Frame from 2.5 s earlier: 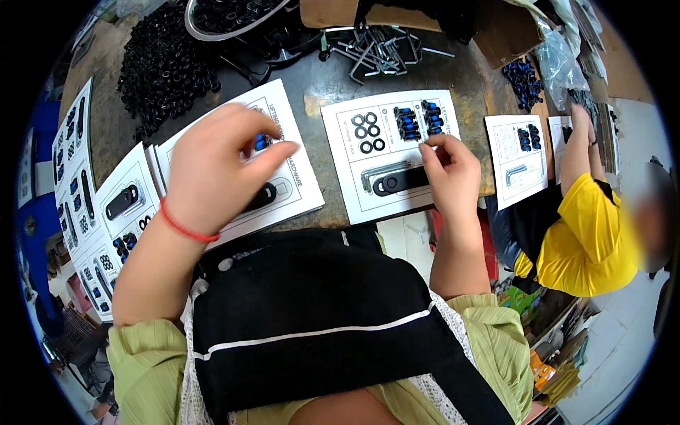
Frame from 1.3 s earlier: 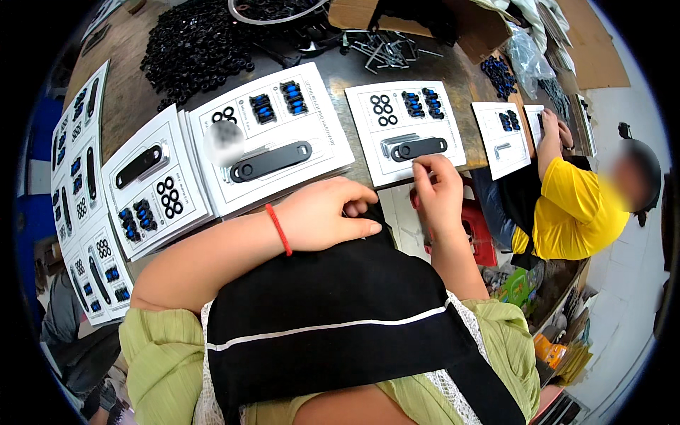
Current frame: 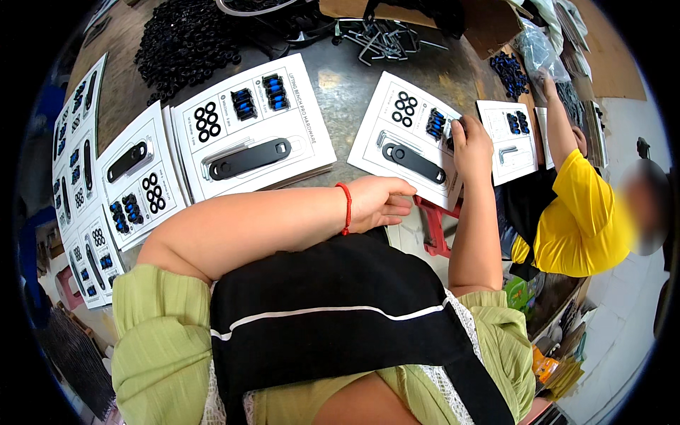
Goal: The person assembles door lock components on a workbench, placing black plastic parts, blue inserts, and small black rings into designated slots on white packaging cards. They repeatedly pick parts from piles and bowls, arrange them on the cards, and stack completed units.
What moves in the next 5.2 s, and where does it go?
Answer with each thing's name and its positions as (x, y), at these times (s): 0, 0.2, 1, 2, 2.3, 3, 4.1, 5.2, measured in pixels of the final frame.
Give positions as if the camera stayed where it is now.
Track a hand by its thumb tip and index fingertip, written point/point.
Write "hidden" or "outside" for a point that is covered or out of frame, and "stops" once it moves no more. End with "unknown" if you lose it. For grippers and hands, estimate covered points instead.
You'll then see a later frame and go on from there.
white hardware card filled with parts: (410, 138) (411, 145) (409, 162) (401, 155) (404, 155) (408, 139) (260, 126) (261, 124)
left hand: (413, 189)/(412, 194) (415, 206)/(410, 212) (377, 215)/(384, 214) (376, 209)/(382, 206) (386, 204)/(391, 203) (361, 178)/(372, 171) (184, 176)/(187, 144) (198, 185)/(193, 142)
right hand: (455, 122)/(464, 119) (464, 139)/(472, 141) (449, 188)/(458, 188) (451, 130)/(457, 117) (442, 113)/(443, 104) (462, 92)/(457, 89) (349, 102)/(346, 94) (342, 102)/(342, 95)

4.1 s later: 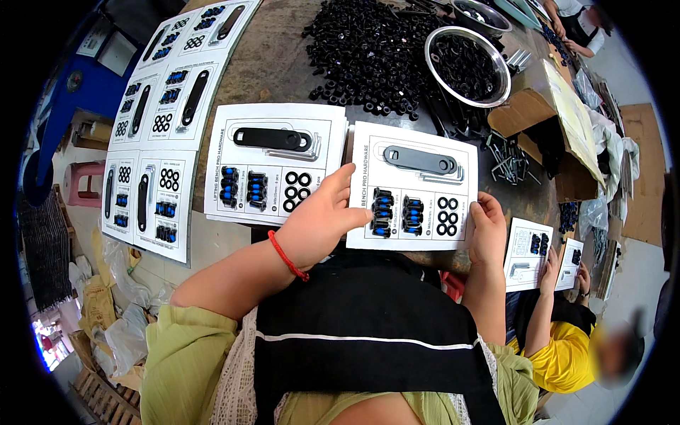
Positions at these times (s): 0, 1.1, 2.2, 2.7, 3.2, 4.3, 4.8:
black washer: hidden hidden hidden hidden hidden (454, 91) (510, 193)
left hand: (371, 212)/(358, 169) (371, 222)/(361, 170) (364, 225)/(363, 168) (373, 230)/(382, 199) (395, 239)/(407, 218) (403, 142)/(398, 120) (496, 193)/(490, 189)
right hand: (474, 203)/(472, 193) (470, 201)/(469, 193) (467, 207)/(470, 196) (489, 225)/(494, 215) (488, 115)/(487, 112) (456, 101)/(453, 96) (513, 201)/(505, 193)

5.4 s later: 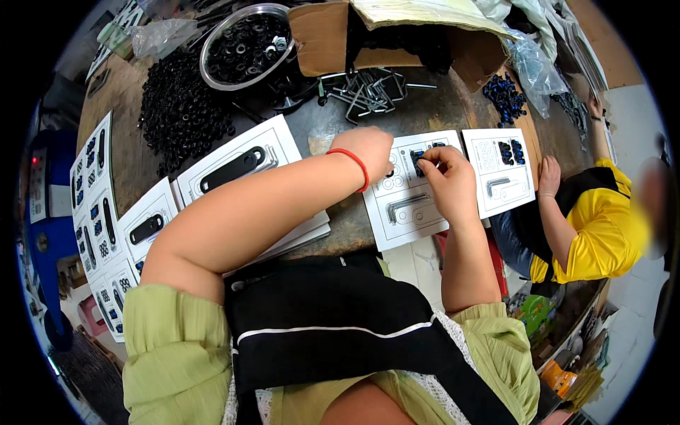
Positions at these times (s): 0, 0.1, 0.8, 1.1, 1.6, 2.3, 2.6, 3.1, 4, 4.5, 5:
black washer: (419, 159) (411, 155) (389, 172) stops
black washer: hidden hidden hidden (391, 124) hidden hidden hidden hidden (424, 119) (423, 117) (413, 116)
flat black wrench plate: hidden hidden hidden (440, 68) (439, 102) (421, 111) (443, 101) (444, 92) (430, 90) (430, 90) (429, 85)
left hand: (390, 164)/(382, 152) (400, 158)/(391, 145) (352, 128)/(347, 124) (385, 132)/(382, 129) (410, 117)/(402, 116) (408, 118)/(399, 115) (408, 119)/(400, 117) (408, 117)/(399, 114) (407, 133)/(409, 126) (347, 149)/(346, 140) (330, 151)/(330, 141)
right hand: (419, 165)/(423, 162) (415, 161)/(419, 157) (428, 68)/(431, 64) (437, 79)/(442, 77) (453, 103)/(458, 111) (436, 119)/(446, 130) (440, 115)/(450, 126) (441, 108)/(448, 119) (422, 138)/(425, 133) (429, 119)/(430, 116) (431, 99)/(439, 89)

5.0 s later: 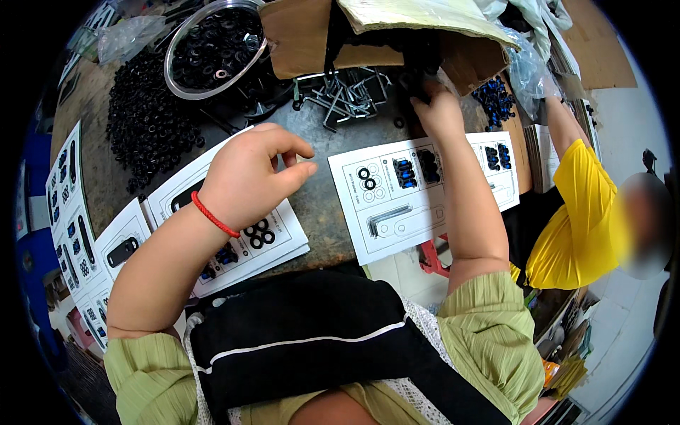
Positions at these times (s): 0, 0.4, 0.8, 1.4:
flat black wrench plate: (415, 87) (374, 135) (342, 166) (321, 194)
left hand: (306, 171)/(306, 158) (357, 160)/(346, 122) (357, 177)/(351, 161) (322, 179)/(331, 190)
right hand: (416, 100)/(425, 89) (379, 142)/(375, 119) (356, 173)/(360, 141) (344, 203)/(357, 164)

